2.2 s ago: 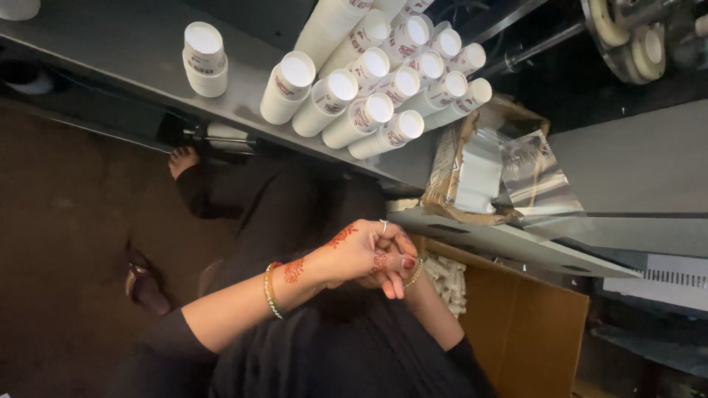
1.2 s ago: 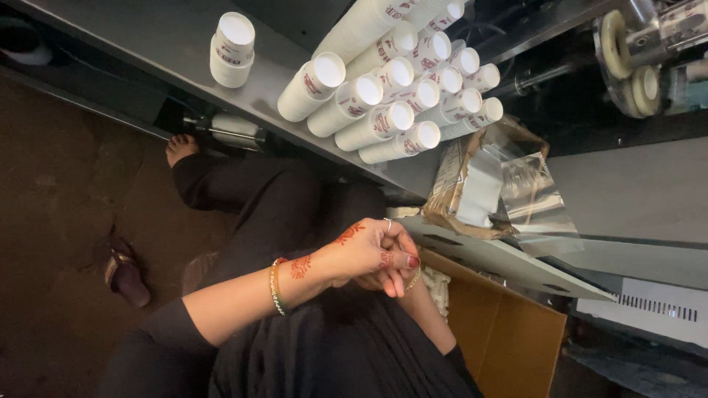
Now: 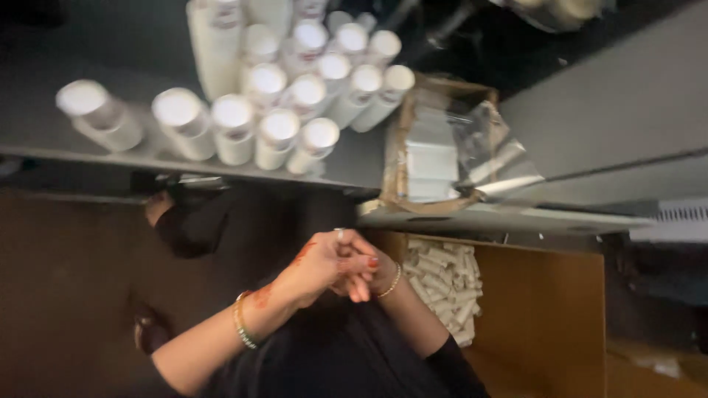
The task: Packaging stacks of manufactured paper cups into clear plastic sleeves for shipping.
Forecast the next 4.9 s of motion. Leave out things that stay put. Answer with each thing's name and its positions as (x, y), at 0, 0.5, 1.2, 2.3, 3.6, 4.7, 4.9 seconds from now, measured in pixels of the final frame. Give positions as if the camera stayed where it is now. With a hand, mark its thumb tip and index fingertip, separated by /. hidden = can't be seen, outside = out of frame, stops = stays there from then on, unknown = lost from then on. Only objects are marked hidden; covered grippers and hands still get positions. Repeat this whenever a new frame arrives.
clear plastic sleeve: (496, 153) (503, 155) (370, 252) (380, 287) (360, 266) (343, 218) (342, 259)
short stack of paper cups: (383, 98) (383, 98) (383, 98) (362, 151) (348, 158) (344, 215) (346, 262)
left hand: (371, 258)/(370, 260) (334, 234)/(338, 243) (339, 246)/(339, 245) (347, 247)/(343, 244) (343, 232)/(340, 238) (321, 191)/(322, 187) (340, 179)/(341, 173)
right hand: (355, 259)/(353, 272) (552, 182)/(552, 188) (411, 240)/(403, 242) (364, 163)/(383, 151) (354, 233)/(361, 231) (354, 168)/(353, 166) (348, 201)/(347, 198)

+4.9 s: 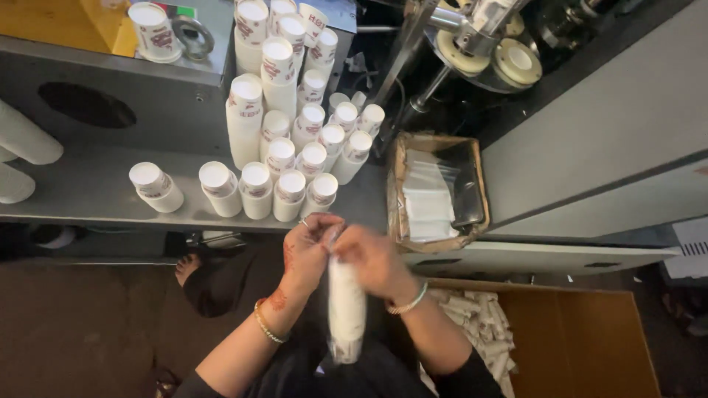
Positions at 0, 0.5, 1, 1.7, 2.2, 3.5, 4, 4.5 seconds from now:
clear plastic sleeve: hidden hidden (432, 197) (369, 284) (388, 290) (370, 224) (405, 180) (357, 206)
short stack of paper cups: (319, 196) (319, 196) (319, 196) (319, 196) (319, 196) (328, 220) (338, 214) (334, 228)
left hand: (339, 229)/(340, 224) (369, 285)/(364, 273) (349, 265)/(351, 268) (352, 278)/(354, 273) (346, 260)/(349, 251) (311, 224)/(315, 225) (314, 214)/(324, 223) (312, 236)/(316, 238)
right hand: (343, 247)/(343, 243) (376, 303)/(387, 287) (432, 166)/(437, 158) (379, 278)/(377, 275) (380, 262)/(366, 258) (339, 193)/(335, 198) (353, 193)/(350, 191) (346, 221)/(341, 206)

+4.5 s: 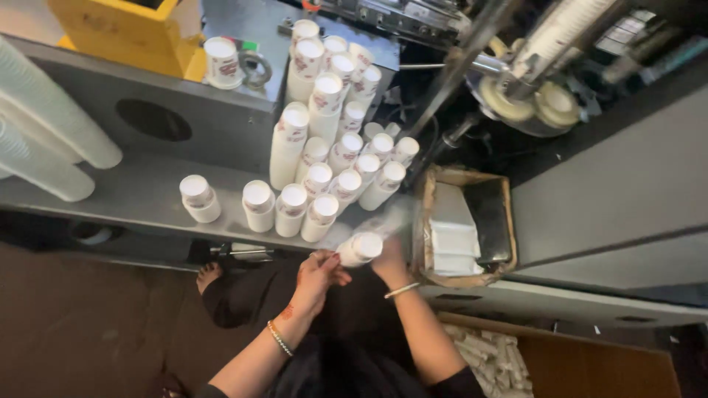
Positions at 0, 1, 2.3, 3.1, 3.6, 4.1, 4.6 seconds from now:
clear plastic sleeve: (382, 230) (441, 318) hidden hidden hidden hidden hidden
short stack of paper cups: (358, 249) (440, 317) hidden hidden hidden hidden hidden
long stack of paper cups: hidden hidden outside (394, 209) (394, 221) (385, 211) (430, 197)
left hand: (336, 255)/(340, 258) (405, 275)/(407, 270) (388, 235)/(389, 234) (343, 259)/(332, 243) (350, 253)/(341, 240) (353, 242)/(350, 249) (383, 225)/(379, 240)
right hand: (370, 243)/(367, 228) (438, 313)/(447, 302) outside (446, 195)/(448, 176) (371, 245)/(371, 210) (360, 234)/(366, 199) (389, 220)/(400, 187)

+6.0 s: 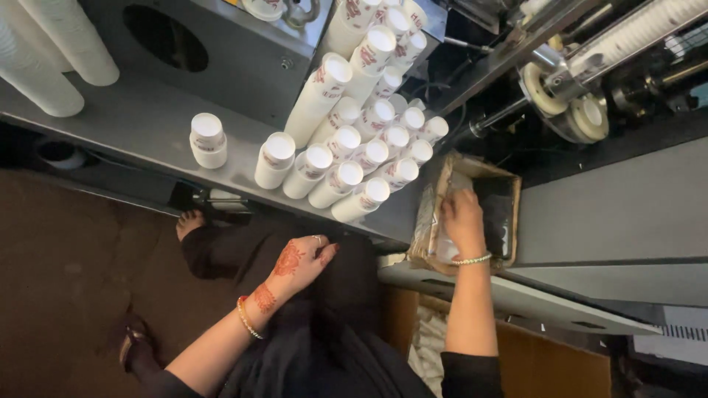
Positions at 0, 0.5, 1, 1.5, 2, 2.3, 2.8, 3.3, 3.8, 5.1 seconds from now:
short stack of paper cups: (361, 200) (361, 200) (361, 200) (361, 200) (361, 200) (361, 200) (361, 200) (334, 267) (318, 294) (356, 200)
clear plastic sleeve: (454, 227) (442, 232) (356, 240) (172, 270) (162, 261) (257, 257) (336, 225) (337, 277) (322, 299) (354, 309)
left hand: (337, 246)/(327, 251) (399, 241)/(387, 242) (305, 218)/(318, 212) (139, 264)/(141, 275) (94, 248)/(92, 227) (235, 231)/(236, 240) (320, 183)/(323, 184) (323, 224)/(326, 226) (315, 252)/(317, 254) (327, 304)/(344, 290)
right hand: (447, 200)/(451, 197) (480, 242)/(484, 238) (396, 247)/(397, 245) (222, 262)/(222, 262) (157, 240)/(155, 235) (251, 223)/(258, 218) (355, 160)/(354, 159) (345, 213)/(344, 212) (322, 255)/(319, 249) (344, 214)/(358, 193)

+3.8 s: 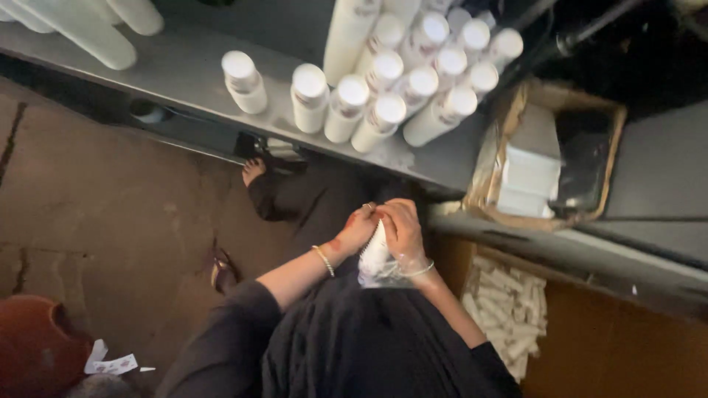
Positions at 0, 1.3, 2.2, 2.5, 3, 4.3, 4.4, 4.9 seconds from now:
short stack of paper cups: (377, 254) (425, 158) (430, 144) (418, 159) (399, 222) hidden hidden hidden
clear plastic sleeve: (382, 260) (413, 277) (433, 189) (457, 162) (400, 234) hidden hidden hidden
short stack of paper cups: (440, 116) (440, 116) (440, 116) (440, 116) (440, 116) (440, 116) (451, 106) (414, 143)
clear plastic sleeve: hidden hidden hidden hidden hidden (409, 251) (397, 241) (415, 242)
left hand: (377, 212)/(380, 214) (384, 268)/(404, 256) (420, 166)/(420, 169) (404, 149)/(403, 160) (385, 184)/(388, 187) (413, 234)/(409, 231) (399, 223)/(396, 221) (411, 203)/(411, 198)
right hand: (383, 216)/(381, 210) (410, 173)/(427, 150) (474, 147)/(472, 146) (448, 140)/(450, 131) (422, 175)/(423, 170) (471, 134)/(492, 122) (458, 118)/(479, 112) (408, 225)/(415, 200)

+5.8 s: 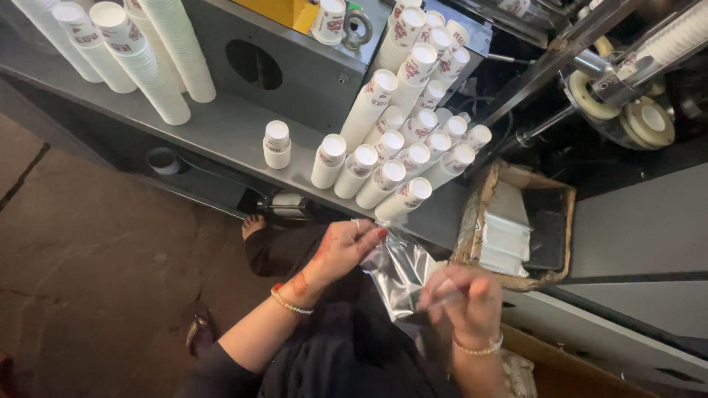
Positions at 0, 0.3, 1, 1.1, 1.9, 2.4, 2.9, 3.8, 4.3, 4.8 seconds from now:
short stack of paper cups: (403, 200) (403, 200) (403, 200) (403, 200) (401, 296) (450, 299) hidden hidden hidden hidden
clear plastic sleeve: (400, 274) (412, 276) (441, 332) (440, 281) (397, 297) (445, 300) hidden hidden hidden hidden
clear plastic sleeve: hidden hidden hidden hidden hidden hidden (501, 233) (416, 268) (390, 278) (397, 280)
clear plastic sleeve: hidden hidden hidden hidden hidden hidden hidden hidden (486, 247) (529, 232)
left hand: (384, 238)/(384, 239) (400, 249)/(410, 240) (419, 257)/(419, 258) (407, 220)/(409, 222) (405, 221)/(408, 218) (427, 279)/(424, 273) (417, 259)/(411, 259) (419, 231)/(416, 236) (396, 260)/(385, 264) (398, 265)/(394, 266)
right hand: (434, 279)/(431, 287) (422, 264)/(417, 267) (423, 229)/(427, 230) (445, 211)/(449, 208) (415, 246)/(414, 242) (457, 311)/(473, 304) (508, 203)/(509, 202) (446, 249)/(441, 245) (482, 262)/(490, 261) (472, 168)/(484, 161)

